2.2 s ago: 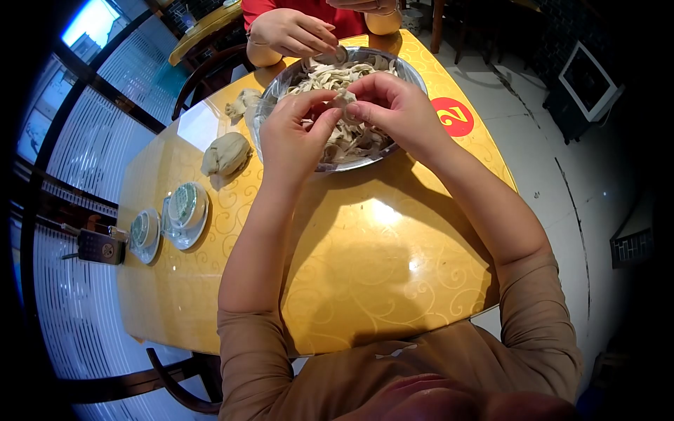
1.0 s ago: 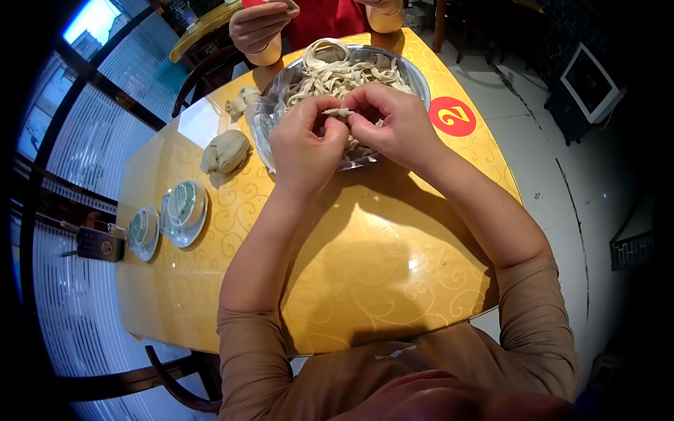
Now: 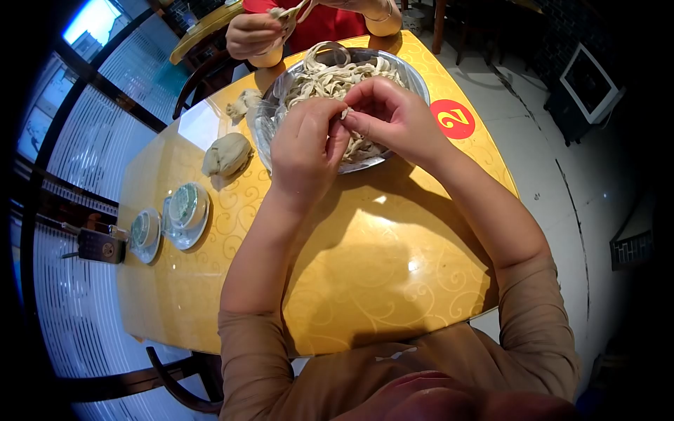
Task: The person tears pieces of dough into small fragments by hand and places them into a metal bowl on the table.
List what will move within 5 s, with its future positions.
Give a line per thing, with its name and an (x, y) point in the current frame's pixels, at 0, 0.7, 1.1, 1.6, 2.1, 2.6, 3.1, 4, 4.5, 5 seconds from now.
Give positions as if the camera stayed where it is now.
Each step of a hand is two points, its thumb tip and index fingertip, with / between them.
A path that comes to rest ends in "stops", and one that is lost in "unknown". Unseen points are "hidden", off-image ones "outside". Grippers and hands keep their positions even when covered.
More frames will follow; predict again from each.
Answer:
small piece of pale dough: (345, 113) (344, 111) (338, 105) (340, 107) (340, 109) (348, 107) (337, 114) (355, 110) (349, 114) (329, 103)
left hand: (343, 122)/(342, 107) (344, 119)/(338, 107) (339, 115)/(328, 85) (338, 117)/(332, 92) (313, 108)/(318, 94) (291, 99)/(298, 90) (345, 124)/(336, 113) (350, 123)/(343, 112) (349, 124)/(342, 116) (323, 103)/(321, 95)
right hand: (345, 123)/(345, 103) (357, 112)/(350, 102) (347, 113)/(347, 98) (353, 115)/(346, 97) (359, 107)/(357, 91) (357, 100)/(351, 92) (350, 117)/(347, 96) (359, 110)/(356, 99) (360, 116)/(357, 108) (361, 112)/(357, 99)

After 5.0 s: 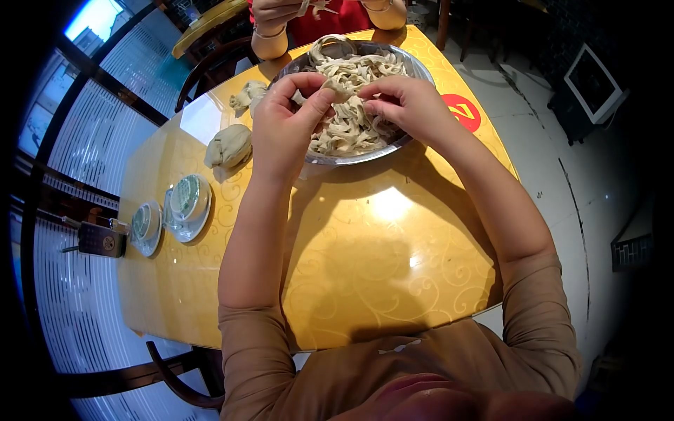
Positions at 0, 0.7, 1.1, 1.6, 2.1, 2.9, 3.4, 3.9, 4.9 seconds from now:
small piece of pale dough: (337, 92) (365, 105) (342, 96) (346, 94) (347, 95) (368, 110) (353, 111) (319, 95) (361, 108)
left hand: (330, 92)/(328, 84) (353, 118)/(351, 108) (342, 103)/(325, 84) (337, 98)/(328, 79) (342, 106)/(340, 91) (361, 119)/(365, 106) (337, 107)/(342, 97) (320, 103)/(317, 82) (358, 113)/(352, 109)
right hand: (368, 103)/(364, 90) (360, 115)/(358, 107) (371, 87)/(371, 84) (364, 94)/(357, 83) (359, 106)/(357, 97) (372, 113)/(368, 109) (369, 110)/(363, 105) (380, 93)/(376, 88) (366, 108)/(366, 103)

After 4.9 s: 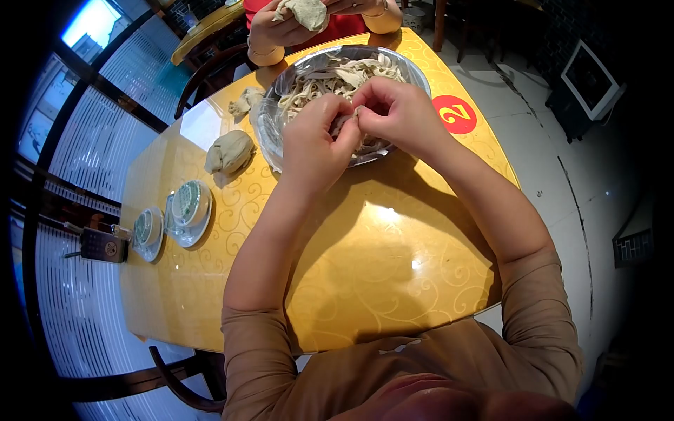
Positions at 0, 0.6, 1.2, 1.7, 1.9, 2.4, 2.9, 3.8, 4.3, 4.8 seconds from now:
small piece of pale dough: (355, 113) (337, 101) (344, 117) (327, 100) (335, 113) (343, 111) (358, 113) hidden hidden hidden
left hand: (352, 118)/(346, 113) (337, 107)/(331, 89) (350, 121)/(343, 115) (341, 107)/(334, 99) (354, 118)/(341, 108) (346, 114)/(340, 107) (356, 125)/(350, 115) (265, 105)/(259, 90) (236, 133)/(231, 120) (249, 105)/(249, 111)
right hand: (360, 112)/(360, 107) (360, 105)/(352, 86) (356, 115)/(356, 110) (373, 89)/(366, 74) (353, 114)/(348, 105) (356, 114)/(356, 110) (359, 108)/(360, 109) (347, 129)/(334, 120) (333, 150)/(325, 135) (336, 148)/(330, 134)

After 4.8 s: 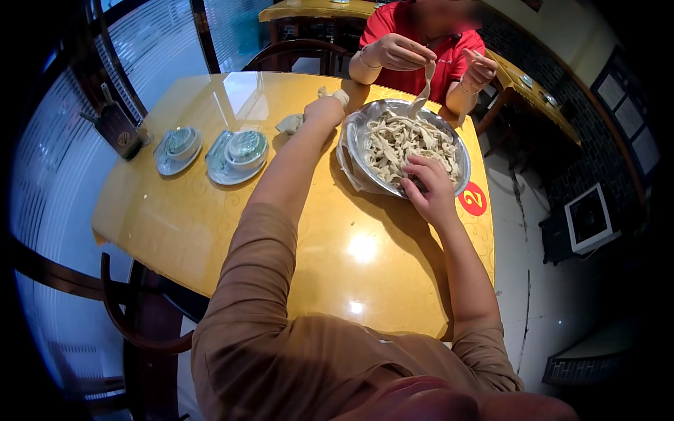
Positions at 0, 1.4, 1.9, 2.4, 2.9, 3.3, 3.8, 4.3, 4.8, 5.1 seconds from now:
smaller ragged lump of dough: (335, 98) (407, 148) (422, 174) (428, 172) (406, 167) (416, 170) (430, 173) (432, 158) (445, 155) (453, 154)
left hand: (339, 107)/(334, 110) (416, 169)/(416, 153) (402, 173)/(399, 167) (418, 155)/(412, 148) (392, 184)/(377, 184) (401, 178)/(390, 178) (435, 173)/(428, 161) (427, 181)/(417, 171) (435, 172)/(432, 164) (446, 169)/(450, 159)
right hand: (406, 181)/(409, 170) (427, 164)/(427, 151) (421, 180)/(423, 179) (432, 168)/(418, 176) (410, 165)/(401, 154) (413, 151)/(400, 152) (442, 139)/(431, 139) (440, 169)/(433, 166) (453, 165)/(448, 163) (455, 150)/(447, 153)

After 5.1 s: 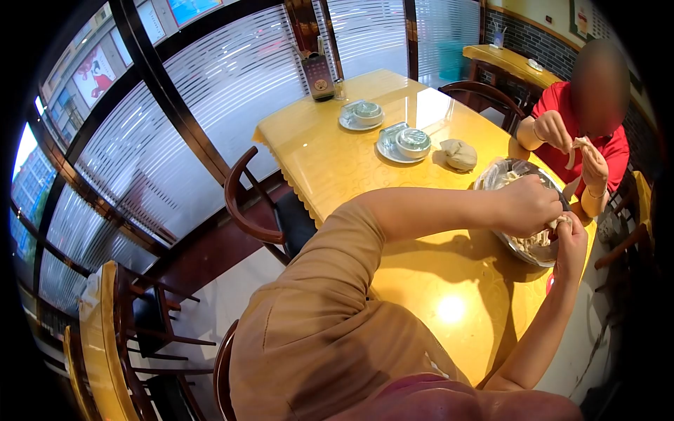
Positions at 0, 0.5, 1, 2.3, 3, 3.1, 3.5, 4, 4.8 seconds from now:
smaller ragged lump of dough: (558, 222) (555, 218) (537, 226) (516, 250) (506, 268) (536, 284) (542, 265) (556, 253) (552, 228)
left hand: (544, 224)/(551, 215) (546, 219)/(561, 210) (525, 220)/(525, 215) (495, 236)/(498, 236) (481, 253)/(486, 247) (481, 224)/(487, 218) (513, 205)/(518, 195) (526, 184)/(528, 166) (545, 223)/(557, 209)
right hand: (560, 217)/(553, 217) (565, 212)/(559, 220) (535, 233)/(532, 220) (519, 257)/(517, 249) (518, 285)/(517, 281) (537, 288)/(534, 285) (545, 255)/(543, 248) (555, 239)/(557, 237) (561, 211)/(553, 204)

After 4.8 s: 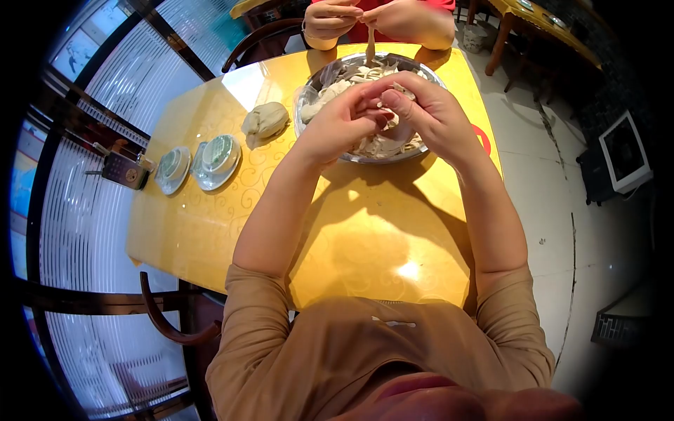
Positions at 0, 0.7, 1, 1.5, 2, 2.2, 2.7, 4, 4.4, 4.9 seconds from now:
smaller ragged lump of dough: (396, 118) (360, 87) (361, 87) (362, 84) (370, 87) (361, 94) (354, 95) (343, 89) (351, 90) (359, 99)
left hand: (384, 119)/(389, 87) (360, 97)/(355, 94) (357, 90)/(356, 85) (361, 91)/(363, 83) (364, 98)/(367, 80) (368, 108)/(366, 90) (358, 92)/(360, 83) (335, 88)/(349, 74) (362, 106)/(361, 81) (349, 85)/(361, 86)
right hand: (386, 96)/(373, 94) (379, 99)/(389, 87) (378, 101)/(382, 90) (373, 102)/(375, 91) (374, 105)/(380, 93) (379, 105)/(381, 94) (374, 121)/(374, 112) (398, 105)/(400, 89) (369, 121)/(375, 110) (372, 122)/(373, 105)

